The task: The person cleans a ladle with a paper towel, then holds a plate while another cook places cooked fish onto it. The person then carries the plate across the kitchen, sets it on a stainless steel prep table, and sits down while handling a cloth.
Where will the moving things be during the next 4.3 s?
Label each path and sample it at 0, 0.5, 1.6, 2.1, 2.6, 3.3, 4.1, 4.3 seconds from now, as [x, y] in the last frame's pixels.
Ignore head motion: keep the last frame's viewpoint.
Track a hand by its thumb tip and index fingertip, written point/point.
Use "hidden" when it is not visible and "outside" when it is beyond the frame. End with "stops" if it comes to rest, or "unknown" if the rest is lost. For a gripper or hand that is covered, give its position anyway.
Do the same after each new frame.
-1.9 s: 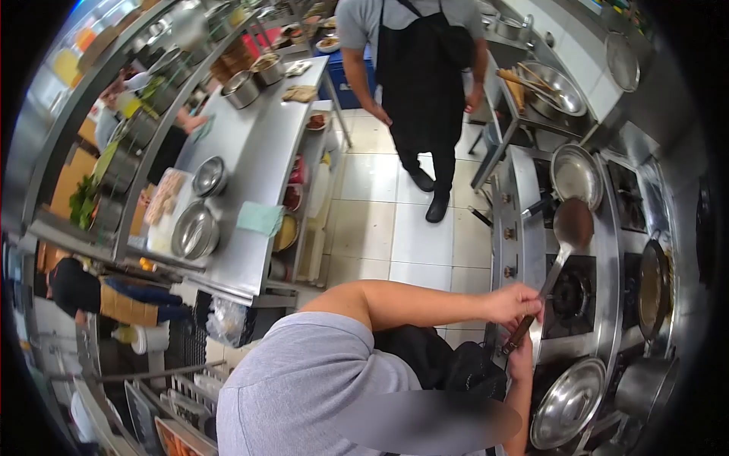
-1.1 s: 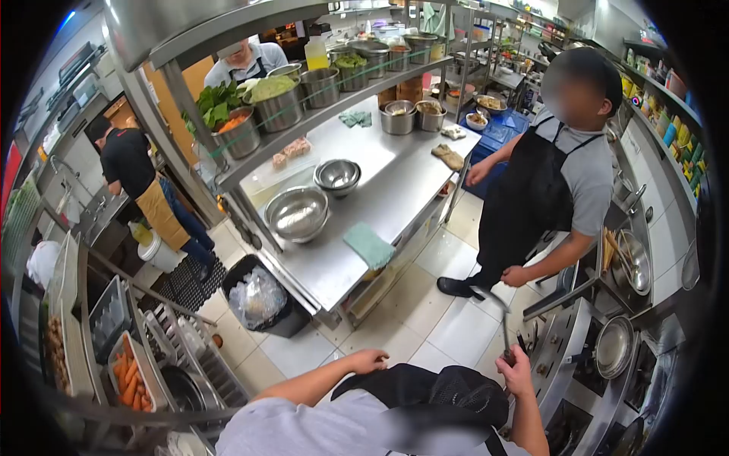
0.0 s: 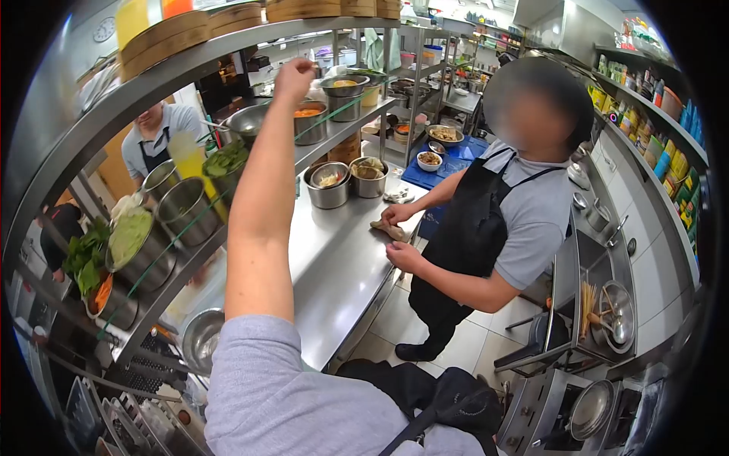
metal serving ladle with wooden handle: hidden hidden hidden [546, 308] [447, 252] [283, 375] outside [350, 454]
white paper towel: hidden hidden [336, 61] [345, 60] [438, 219] [260, 342] [287, 421] [313, 435]
left hand: [312, 68]/[312, 61] [340, 54]/[342, 53] [338, 41]/[333, 39] [305, 38]/[301, 48] [385, 219]/[402, 208] [256, 345]/[251, 337] [297, 430]/[301, 420] [316, 448]/[314, 435]
right hand: [450, 358]/[451, 358] [395, 215]/[391, 220] [396, 214]/[385, 210] [533, 334]/[530, 332] [460, 289]/[452, 294] [322, 408]/[336, 402] outside outside

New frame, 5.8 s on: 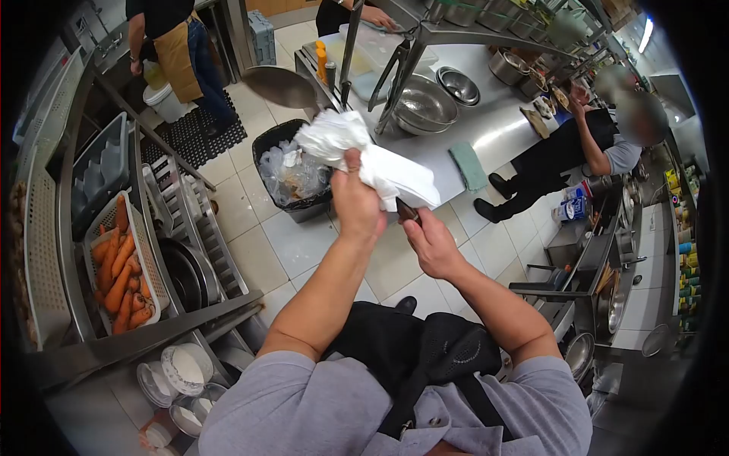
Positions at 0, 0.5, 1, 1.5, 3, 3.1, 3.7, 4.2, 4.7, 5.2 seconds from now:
metal serving ladle with wooden handle: [333, 123] [318, 130] [401, 154] [425, 208] [503, 194] [508, 181] [548, 161] [550, 164] [526, 123] [401, 159]
white paper towel: [364, 160] [338, 160] [379, 190] [408, 237] [503, 207] [514, 202] [543, 214] [522, 188] [527, 205] [492, 212]
left hand: [341, 146]/[361, 137] [354, 170]/[352, 159] [376, 183]/[391, 182] [397, 235]/[416, 240] [506, 178]/[500, 184] [512, 168]/[509, 175] [557, 163]/[556, 171] [552, 151]/[552, 158] [533, 132]/[536, 139] [380, 124]/[380, 131]
right hand: [407, 217]/[404, 214] [369, 179]/[367, 141] [398, 173]/[377, 169] [419, 215]/[405, 214] [525, 192]/[523, 176] [536, 191]/[533, 174] [552, 203]/[533, 189] [539, 182]/[527, 183] [531, 190]/[526, 174] [498, 204]/[499, 191]

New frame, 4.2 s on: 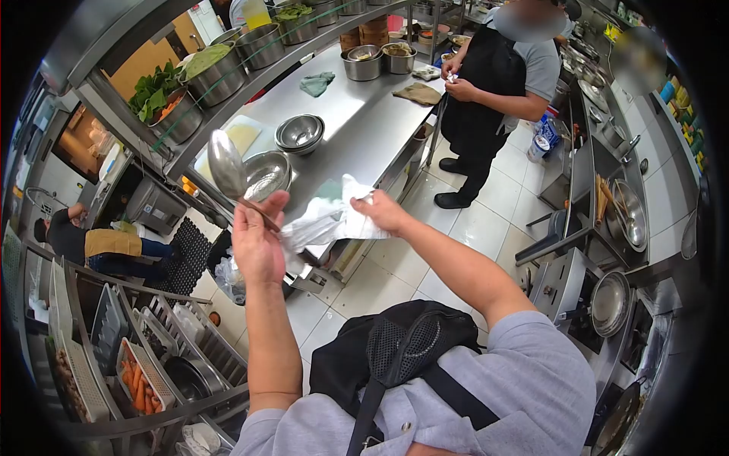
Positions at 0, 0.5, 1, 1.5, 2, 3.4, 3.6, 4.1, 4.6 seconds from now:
metal serving ladle with wooden handle: [262, 214] [205, 212] [189, 283] [145, 298] [165, 337] [477, 320] [468, 320] [422, 265] [417, 258]
white paper towel: [336, 217] [282, 262] [268, 281] [186, 318] [243, 294] hidden hidden hidden hidden
left hand: [252, 202]/[261, 206] [209, 216]/[218, 217] [162, 274]/[166, 277] [140, 293]/[143, 297] [157, 328]/[161, 332] [369, 328]/[362, 330] [376, 318]/[375, 320] [403, 220]/[407, 211] [379, 180]/[382, 170]
right hand: [349, 198]/[349, 202] [271, 248]/[269, 232] [271, 270]/[266, 258] [183, 320]/[184, 308] [240, 304]/[245, 288] [489, 377]/[491, 382] [482, 348]/[483, 353] [428, 285]/[429, 285] [431, 275]/[432, 275]

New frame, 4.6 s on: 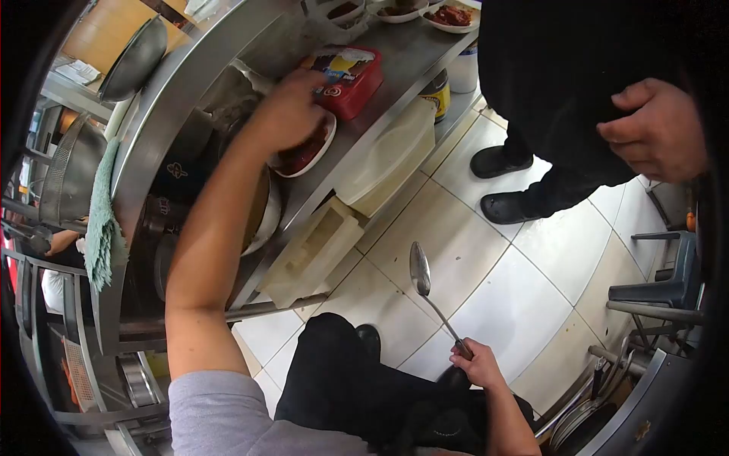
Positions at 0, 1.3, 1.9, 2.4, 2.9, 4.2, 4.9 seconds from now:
metal serving ladle with wooden handle: [434, 307] [491, 285] [529, 279] [656, 398] hidden hidden hidden
white square dish: hidden hidden [334, 61] [637, 400] hidden hidden hidden
left hand: [310, 107]/[324, 78] [214, 81]/[214, 68] [300, 90]/[305, 66] outside unknown
right hand: [451, 355]/[457, 351] [478, 344]/[483, 344] [508, 341]/[514, 333] outside/[587, 450] unknown

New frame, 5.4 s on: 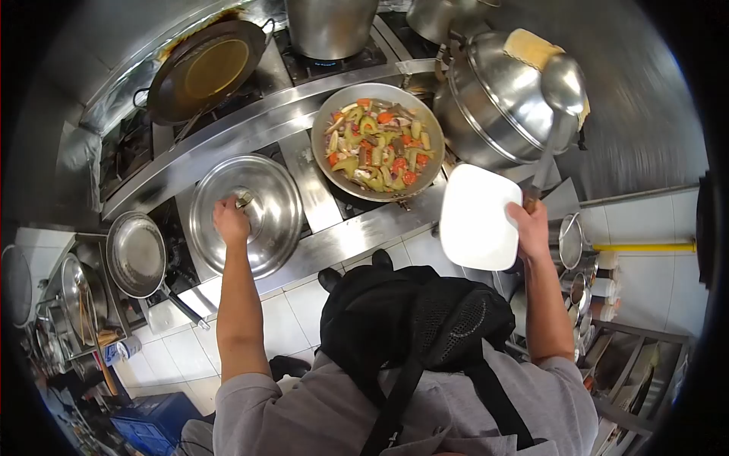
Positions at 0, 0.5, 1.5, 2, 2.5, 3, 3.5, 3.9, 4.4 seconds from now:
metal serving ladle with wooden handle: [549, 148] [407, 138] [462, 113] [433, 109] [430, 103] [429, 100] [423, 93] [436, 106] [409, 97]
white square dish: [481, 218] [390, 220] [287, 241] [231, 210] [252, 176] [278, 167] stops
left hand: [241, 206]/[233, 191] [375, 242]/[359, 217] [285, 270]/[263, 249] [225, 233]/[211, 218] [241, 194]/[231, 182] [267, 183]/[257, 171] stops
right hand: [508, 202]/[504, 194] [422, 202]/[420, 198] [510, 131]/[507, 122] [488, 129]/[476, 112] [483, 121]/[463, 103] [479, 108]/[457, 95] [468, 96]/[449, 87] [481, 101]/[460, 93] [462, 99]/[438, 90]

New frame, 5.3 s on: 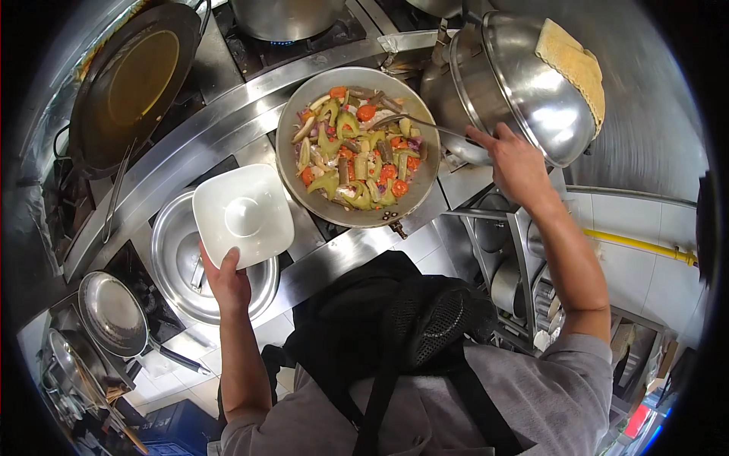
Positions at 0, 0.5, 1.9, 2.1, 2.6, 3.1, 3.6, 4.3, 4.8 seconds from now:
metal serving ladle with wooden handle: [427, 124] [425, 143] [405, 115] [406, 117] [439, 115] [436, 123] [426, 126] [415, 140] [419, 144]
white square dish: [243, 217] [252, 213] [256, 206] [257, 210] [246, 215] [259, 213] [255, 216] [252, 207] [255, 208]
left hand: [232, 248]/[216, 223] [238, 245]/[223, 219] [244, 240]/[227, 212] [245, 243]/[228, 215] [237, 248]/[217, 221] [246, 249]/[227, 216] [244, 250]/[225, 220] [240, 241]/[225, 212] [240, 242]/[224, 211]
right hand: [499, 148]/[474, 124] [505, 170]/[476, 143] [474, 147]/[443, 114] [471, 142]/[440, 111] [521, 143]/[496, 114] [488, 112]/[489, 104] [467, 106]/[469, 107] [463, 152]/[463, 143] [463, 166]/[461, 155]

